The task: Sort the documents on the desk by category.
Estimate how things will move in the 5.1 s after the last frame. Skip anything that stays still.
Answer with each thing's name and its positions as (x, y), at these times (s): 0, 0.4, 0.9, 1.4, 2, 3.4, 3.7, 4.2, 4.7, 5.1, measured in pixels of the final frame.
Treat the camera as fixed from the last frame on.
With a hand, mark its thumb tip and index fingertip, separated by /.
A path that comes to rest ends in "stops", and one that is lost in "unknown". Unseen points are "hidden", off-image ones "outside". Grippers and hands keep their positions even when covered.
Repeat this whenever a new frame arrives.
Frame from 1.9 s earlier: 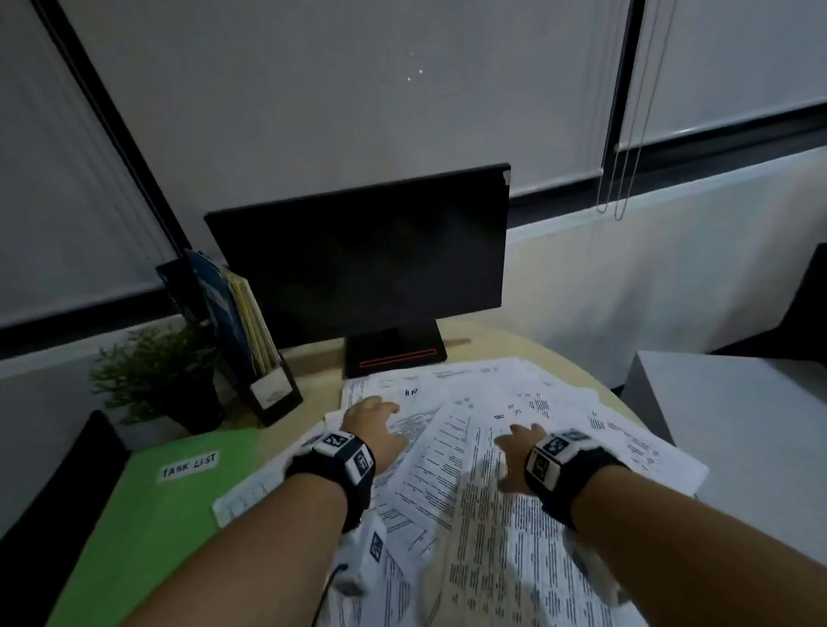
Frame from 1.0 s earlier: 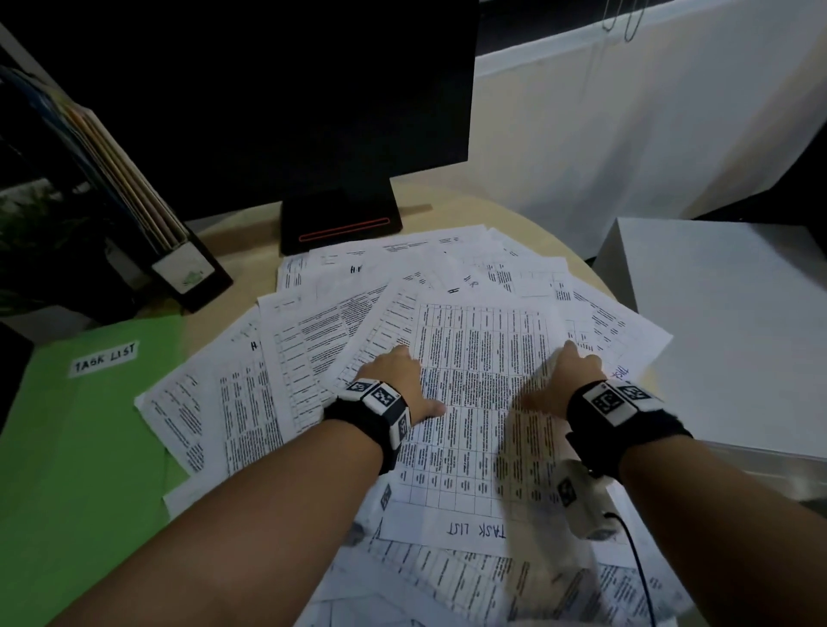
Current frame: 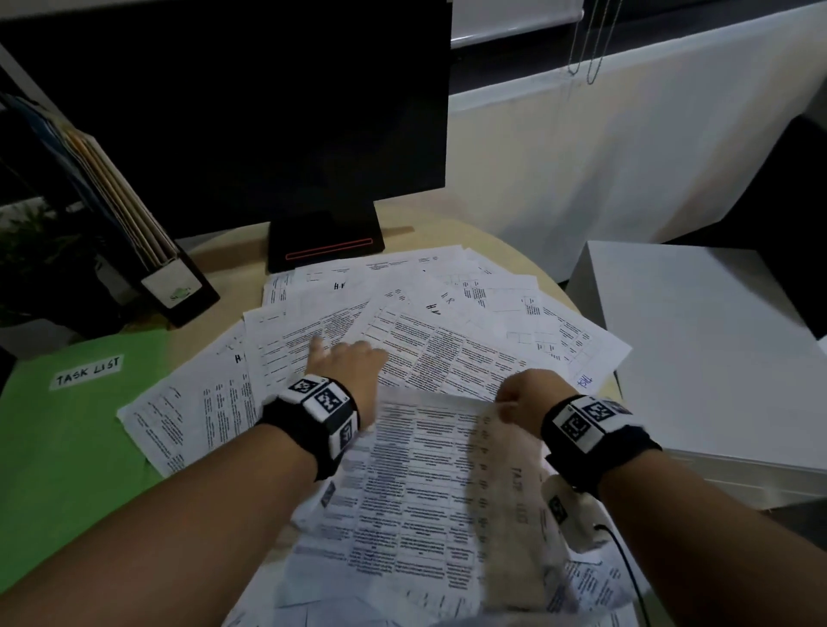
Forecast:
printed sheets headed TASK LIST: (424, 498) (383, 511) (379, 514) (382, 503) (391, 507) (442, 405) (401, 377) (189, 423) (84, 464) (103, 459)
second printed TASK LIST sheet: (446, 356) (446, 356) (446, 356) (426, 370) hidden hidden hidden hidden hidden hidden
left hand: (371, 405)/(387, 358) (395, 416)/(403, 418) (405, 425)/(398, 406) (405, 414)/(395, 400) (414, 409)/(414, 411) (360, 377)/(366, 378) (333, 396)/(323, 370) (100, 455)/(108, 431) outside outside
right hand: (502, 408)/(498, 412) (507, 384)/(511, 374) (492, 407)/(527, 360) (527, 350)/(518, 345) (488, 383)/(475, 378) (493, 369)/(513, 350) (449, 356)/(453, 347) (241, 456)/(274, 421) (132, 490)/(152, 462) (207, 520)/(209, 461)

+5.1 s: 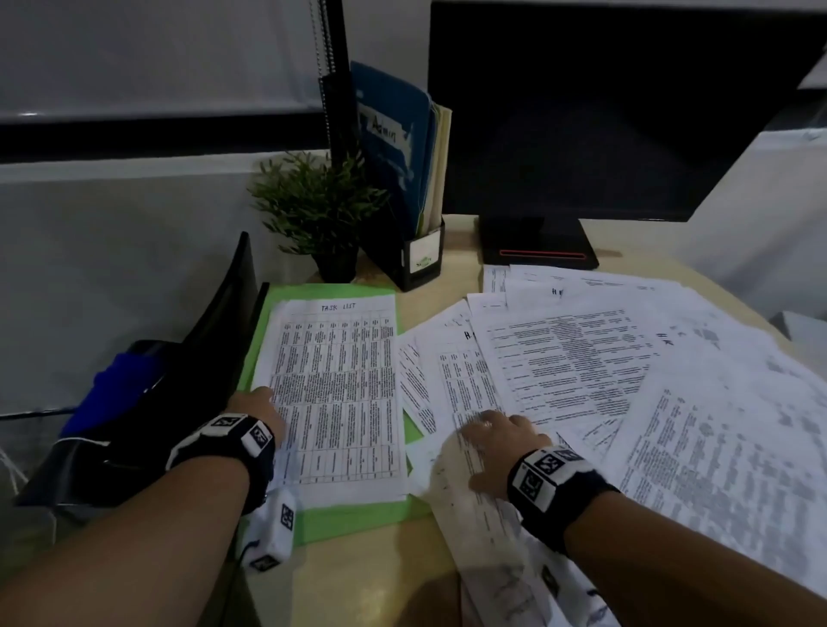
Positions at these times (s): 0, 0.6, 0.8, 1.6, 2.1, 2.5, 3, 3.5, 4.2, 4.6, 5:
printed sheets headed TASK LIST: (336, 392) (315, 385) stops
printed sheet headed IT: (724, 472) (724, 472) (724, 472) (740, 524) (739, 525) (793, 519) (788, 497) (785, 469) stops
bunch of printed sheets headed H.R.: hidden hidden hidden hidden hidden (663, 389) (663, 389) (631, 372) (669, 355) (671, 343) (628, 262)
left hand: (270, 421)/(262, 394) (588, 466)/(580, 439) (629, 478)/(599, 438) (625, 459)/(558, 391) (606, 459)/(583, 423) (642, 437)/(624, 435) (623, 437)/(592, 390) (572, 392)/(547, 373) (587, 386)/(576, 365) (577, 356)/(563, 351) (542, 256)/(509, 249)
right hand: (468, 477)/(459, 422) (745, 496)/(774, 476) (754, 511)/(778, 484) (757, 476)/(762, 464) (767, 490)/(771, 478) (740, 486)/(730, 423) (732, 445)/(720, 418) (678, 468)/(655, 418) (716, 405)/(743, 376) (710, 451)/(694, 410) (708, 470)/(689, 414)

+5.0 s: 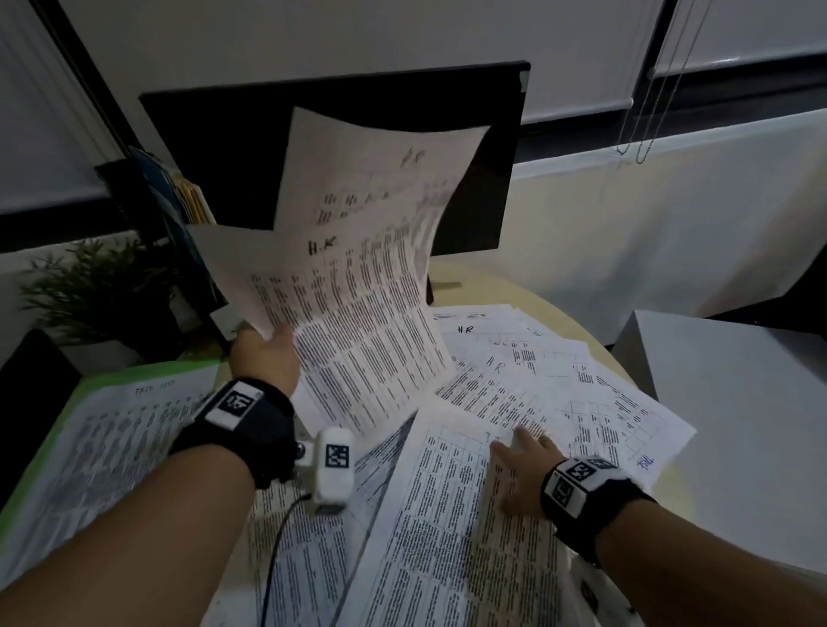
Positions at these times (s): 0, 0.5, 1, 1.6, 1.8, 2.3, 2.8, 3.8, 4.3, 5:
bunch of printed sheets headed H.R.: (349, 317) (403, 394) (438, 500) (436, 482) (435, 480) (428, 476) (437, 451) (430, 462) (404, 461) (369, 391)
left hand: (284, 319)/(265, 315) (334, 367)/(311, 364) (387, 481)/(378, 481) (380, 475)/(368, 463) (380, 477)/(365, 467) (378, 475)/(365, 466) (375, 473)/(363, 466) (366, 459)/(357, 443) (347, 453)/(338, 453) (318, 403)/(308, 391)
right hand: (497, 506)/(493, 445) (507, 424)/(510, 412) (492, 457)/(497, 437) (527, 422)/(560, 395) (519, 420)/(559, 411) (501, 416)/(514, 408) (506, 353)/(514, 364) (526, 440)/(512, 433) (517, 446)/(503, 417) (495, 430)/(505, 402)

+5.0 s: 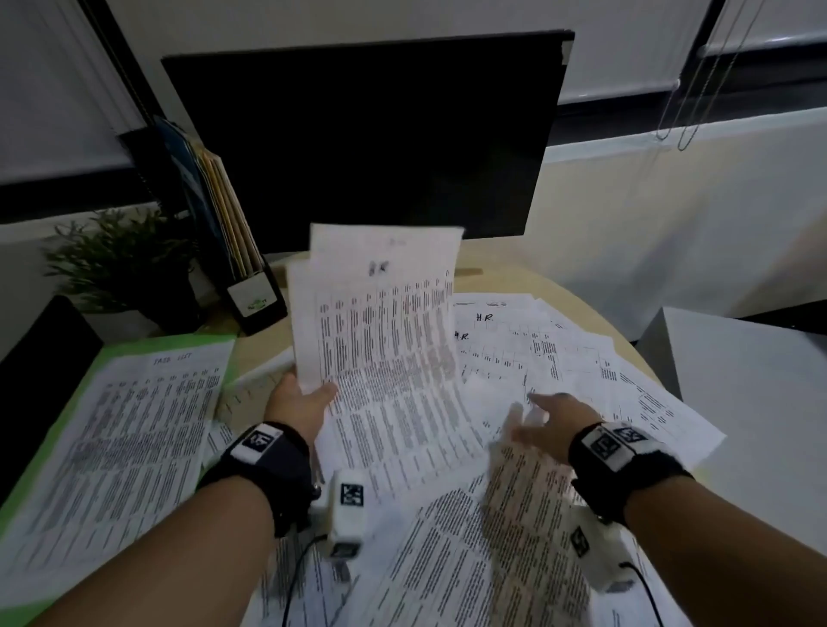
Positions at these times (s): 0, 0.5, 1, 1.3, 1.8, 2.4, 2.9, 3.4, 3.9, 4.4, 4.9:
printed sheet headed IT: (478, 543) (478, 543) (478, 543) (478, 543) (478, 543) (478, 543) (475, 524) (491, 556) (503, 495) (468, 356) (489, 364)
bunch of printed sheets headed H.R.: (385, 375) (415, 397) (396, 449) (387, 454) (364, 461) (364, 459) (325, 440) (335, 440) (349, 443) (344, 460) (359, 466)
single printed H.R. sheet: hidden hidden hidden hidden (458, 422) (458, 422) (437, 408) (499, 514) stops
left hand: (332, 384)/(323, 371) (356, 394)/(353, 373) (331, 434)/(328, 414) (318, 447)/(316, 428) (295, 452)/(293, 432) (295, 451)/(289, 439) (257, 429)/(254, 426) (261, 435)/(262, 420) (272, 436)/(272, 420) (264, 450)/(268, 434) (283, 453)/(286, 432)
right hand: (512, 422)/(523, 394) (484, 424)/(494, 420) (498, 453)/(492, 445) (516, 455)/(538, 428) (480, 416)/(513, 385) (515, 405)/(509, 397) (533, 359)/(526, 359) (526, 411)/(548, 395) (576, 375)/(569, 366) (555, 377)/(567, 358) (521, 399)/(552, 342)

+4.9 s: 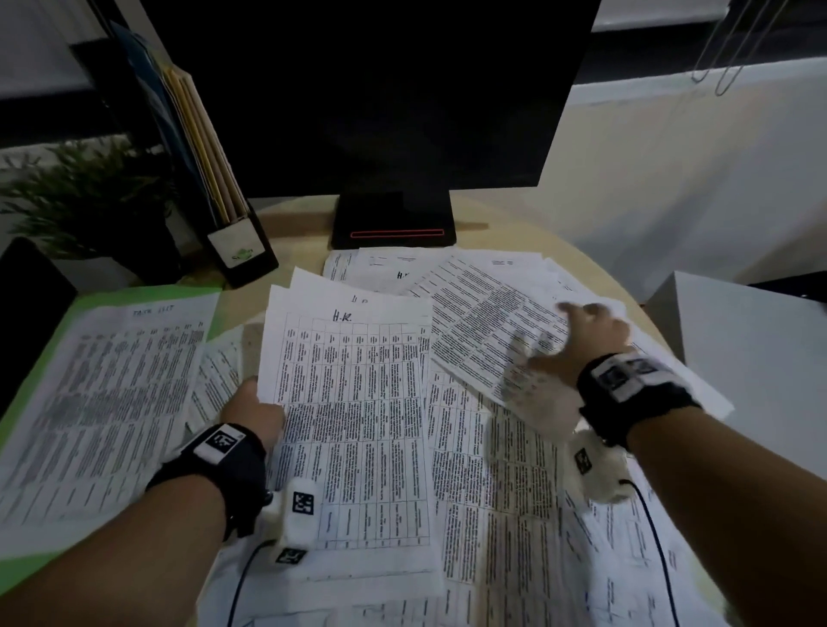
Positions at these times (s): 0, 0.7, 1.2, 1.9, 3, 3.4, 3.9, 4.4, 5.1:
bunch of printed sheets headed H.R.: (351, 427) (361, 418) (480, 401) (538, 427) (403, 457) (357, 467) (360, 467) (485, 483) (446, 500)
left hand: (272, 412)/(275, 391) (284, 402)/(284, 381) (394, 388)/(384, 368) (407, 441)/(398, 431) (323, 448)/(318, 401) (251, 467)/(245, 427) (274, 468)/(268, 404) (341, 509)/(328, 472) (346, 525)/(352, 487)
right hand: (525, 365)/(561, 304) (569, 378)/(553, 370) (541, 379)/(545, 364) (597, 413)/(600, 408) (450, 435)/(489, 417) (416, 435)/(416, 435) (413, 446)/(427, 414) (546, 474)/(569, 463) (510, 475)/(526, 469)

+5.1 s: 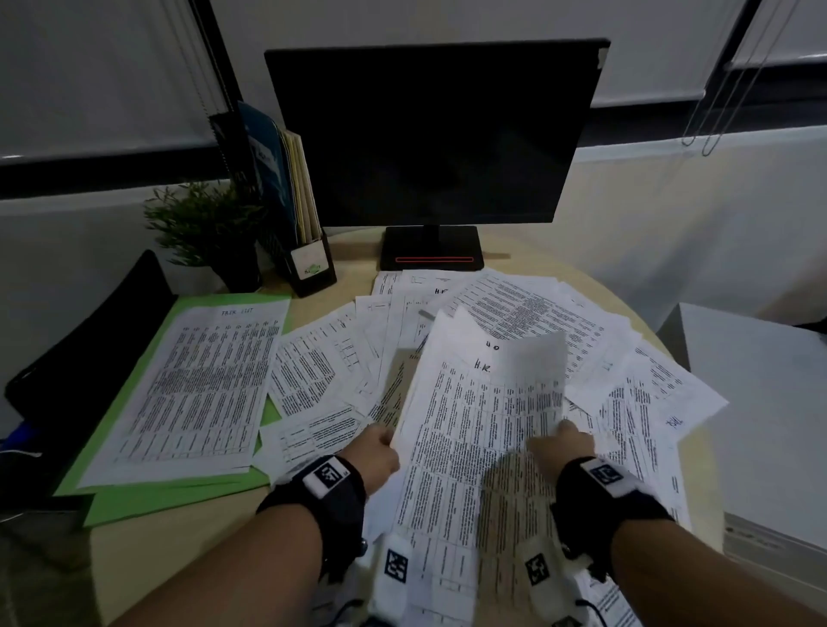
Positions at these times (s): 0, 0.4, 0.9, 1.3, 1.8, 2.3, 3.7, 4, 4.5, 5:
bunch of printed sheets headed H.R.: (481, 459) (472, 433) (476, 316) (496, 314) (493, 306) (384, 453) (368, 446) (365, 447) (367, 451) (353, 447)
left hand: (400, 468)/(403, 445) (396, 454)/(416, 401) (374, 353)/(389, 329) (400, 324)/(390, 299) (404, 328)/(404, 308) (322, 416)/(314, 425) (297, 447)/(295, 442) stops
right hand: (534, 443)/(547, 440) (514, 427)/(541, 422) (524, 308)/(527, 294) (553, 292)/(577, 262) (556, 291)/(557, 280) (484, 458)/(562, 432) (461, 451)/(463, 440) (451, 460)/(451, 436) (445, 461)/(471, 414) (408, 455)/(407, 446)

